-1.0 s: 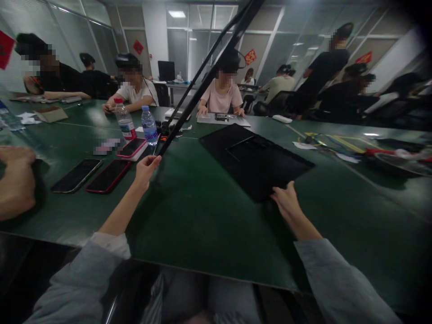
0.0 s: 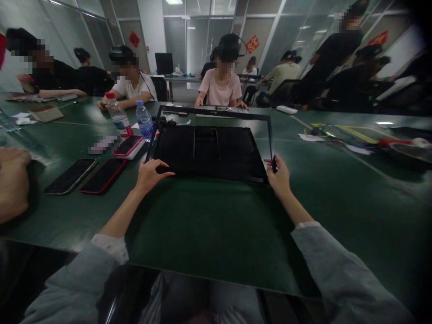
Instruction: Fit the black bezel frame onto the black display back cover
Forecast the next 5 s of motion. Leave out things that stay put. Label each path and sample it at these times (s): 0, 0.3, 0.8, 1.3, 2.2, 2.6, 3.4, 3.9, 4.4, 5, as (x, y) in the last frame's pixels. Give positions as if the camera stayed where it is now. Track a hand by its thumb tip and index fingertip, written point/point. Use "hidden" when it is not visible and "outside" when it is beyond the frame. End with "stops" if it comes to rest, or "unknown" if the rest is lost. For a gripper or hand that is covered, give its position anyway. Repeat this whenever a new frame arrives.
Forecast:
black bezel frame: (211, 144) (209, 147) (208, 149) (208, 150) (209, 153) stops
left hand: (174, 173)/(168, 168) (174, 173)/(171, 168) (174, 173)/(171, 169) (158, 161)/(152, 153) (155, 162)/(152, 158) (154, 162)/(152, 158) (154, 163)/(152, 158) (155, 163)/(152, 159) (154, 160)/(151, 160) (155, 159)/(151, 151)
right hand: (265, 163)/(271, 153) (262, 160)/(265, 150) (258, 161)/(261, 152) (258, 163)/(261, 154) (262, 164)/(266, 156) (262, 162)/(263, 157) stops

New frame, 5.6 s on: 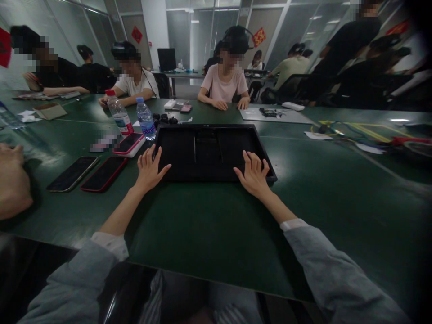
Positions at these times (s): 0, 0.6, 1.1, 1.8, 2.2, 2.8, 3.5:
left hand: (169, 165)/(160, 147) (171, 167)/(161, 149) (169, 166)/(162, 151) (169, 167)/(164, 152) (169, 167)/(164, 153) (164, 165)/(156, 151) (151, 159)/(151, 157)
right hand: (236, 168)/(245, 150) (237, 169)/(240, 153) (237, 170)/(237, 155) (236, 170)/(236, 157) (236, 170)/(236, 158) (240, 169)/(240, 158) (269, 166)/(265, 159)

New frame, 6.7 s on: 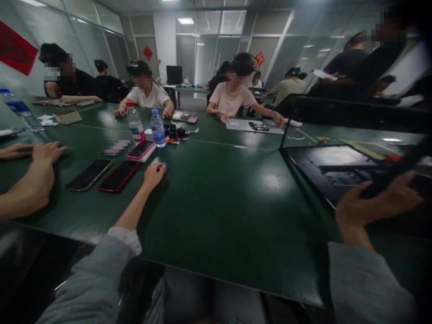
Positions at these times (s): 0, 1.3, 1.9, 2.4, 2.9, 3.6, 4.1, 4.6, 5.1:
black bezel frame: hidden (218, 166) (216, 172) (216, 173) (216, 173) (216, 172) (216, 172) (225, 149) (220, 163)
left hand: (164, 166)/(165, 165) (166, 168)/(166, 167) (166, 171)/(163, 168) (167, 171)/(164, 168) (167, 171)/(165, 169) (167, 171)/(165, 169) (166, 170)/(165, 169) (163, 160)/(159, 152) (166, 166)/(164, 161)

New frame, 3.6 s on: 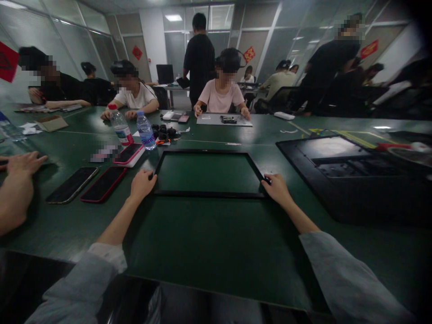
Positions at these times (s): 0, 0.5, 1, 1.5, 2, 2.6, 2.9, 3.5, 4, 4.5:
black bezel frame: (208, 173) (208, 173) (213, 149) (210, 164) (209, 171) (210, 174) (208, 176) (207, 173) (209, 163) (215, 141)
left hand: (156, 175)/(155, 173) (155, 174)/(155, 173) (150, 165)/(145, 156) (154, 170)/(153, 165) (156, 174)/(155, 172) (156, 175)/(156, 173) (157, 176)/(157, 175) (157, 175)/(155, 172) (155, 169)/(153, 163) (148, 164)/(140, 153)
right hand: (262, 180)/(261, 176) (262, 180)/(261, 176) (274, 171)/(281, 160) (267, 175)/(268, 167) (264, 179)/(264, 174) (264, 180)/(264, 175) (262, 180)/(262, 178) (263, 181)/(264, 176) (267, 174)/(268, 165) (274, 170)/(286, 159)

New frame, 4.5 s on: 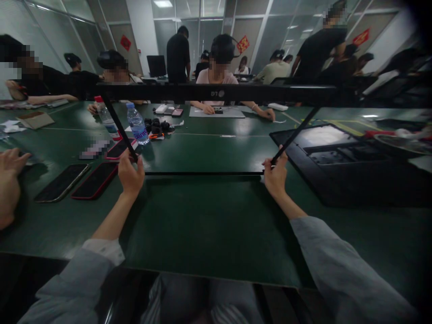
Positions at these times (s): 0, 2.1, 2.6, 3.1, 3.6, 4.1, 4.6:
black bezel frame: (208, 132) (202, 132) (206, 101) (211, 135) (209, 151) (206, 157) (205, 157)
black display back cover: (341, 161) hidden (262, 155) (205, 158) stops
left hand: (140, 158)/(131, 147) (163, 168)/(159, 167) (158, 162)/(154, 162) (162, 168)/(156, 165) (168, 177)/(162, 172) (170, 183)/(163, 179) (151, 167)/(147, 160)

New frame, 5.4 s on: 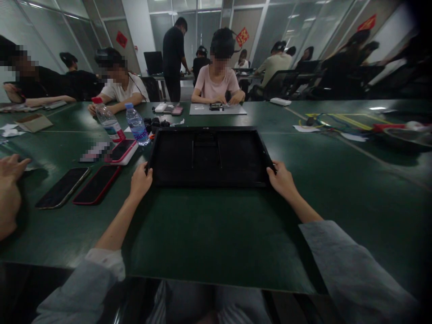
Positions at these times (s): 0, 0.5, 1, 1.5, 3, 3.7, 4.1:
black bezel frame: (209, 157) (208, 157) (207, 159) (205, 158) (203, 158) (197, 161) (196, 160)
black display back cover: (209, 159) (208, 159) (207, 160) (205, 159) (203, 159) (197, 163) (196, 161)
left hand: (150, 169)/(149, 162) (150, 169)/(147, 162) (150, 167)/(146, 163) (149, 167)/(143, 164) (160, 172)/(158, 162) (144, 168)/(135, 161) (137, 168)/(133, 163)
right hand: (268, 168)/(270, 161) (268, 168)/(269, 161) (266, 168)/(267, 161) (263, 166)/(262, 157) (256, 167)/(258, 154) (252, 176)/(258, 162) (250, 162)/(253, 151)

